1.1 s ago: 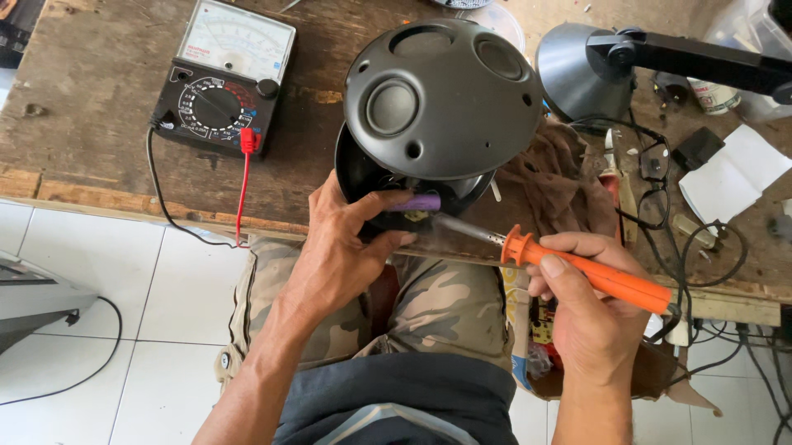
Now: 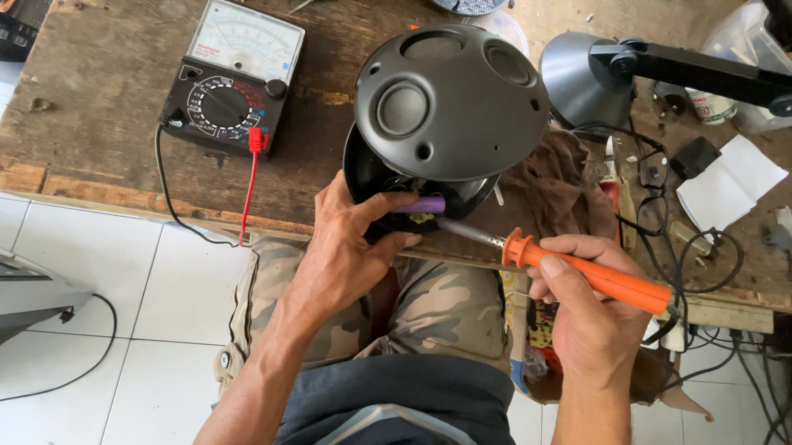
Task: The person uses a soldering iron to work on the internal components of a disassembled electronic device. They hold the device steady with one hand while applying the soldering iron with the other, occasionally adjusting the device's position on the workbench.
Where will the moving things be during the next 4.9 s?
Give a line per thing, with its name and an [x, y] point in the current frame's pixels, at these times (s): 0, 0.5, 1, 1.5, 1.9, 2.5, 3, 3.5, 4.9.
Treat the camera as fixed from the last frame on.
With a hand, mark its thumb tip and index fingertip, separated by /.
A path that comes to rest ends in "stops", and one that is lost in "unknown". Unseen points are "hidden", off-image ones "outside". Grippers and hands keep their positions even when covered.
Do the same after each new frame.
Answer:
orange soldering iron: [558, 263] [559, 265] [556, 263] [548, 260] [546, 260] [546, 261] [543, 263] [536, 260] [549, 265]
right hand: [552, 260]/[547, 248] [554, 264]/[549, 248] [552, 265]/[547, 248] [546, 262]/[540, 246] [545, 261]/[538, 247] [544, 262]/[537, 248] [541, 264]/[535, 251] [534, 262]/[528, 247] [546, 265]/[540, 249]

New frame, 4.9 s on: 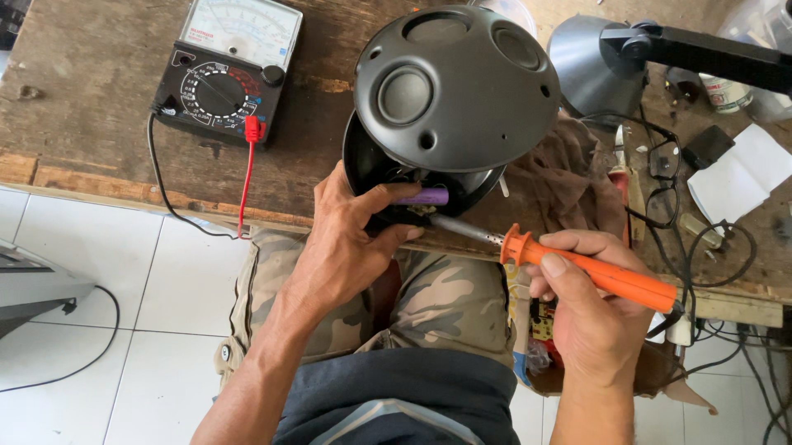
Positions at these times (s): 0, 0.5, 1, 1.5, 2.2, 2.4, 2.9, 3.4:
orange soldering iron: [557, 260] [549, 252] [558, 256] [573, 252] [562, 252] [558, 252] [564, 254] [553, 252]

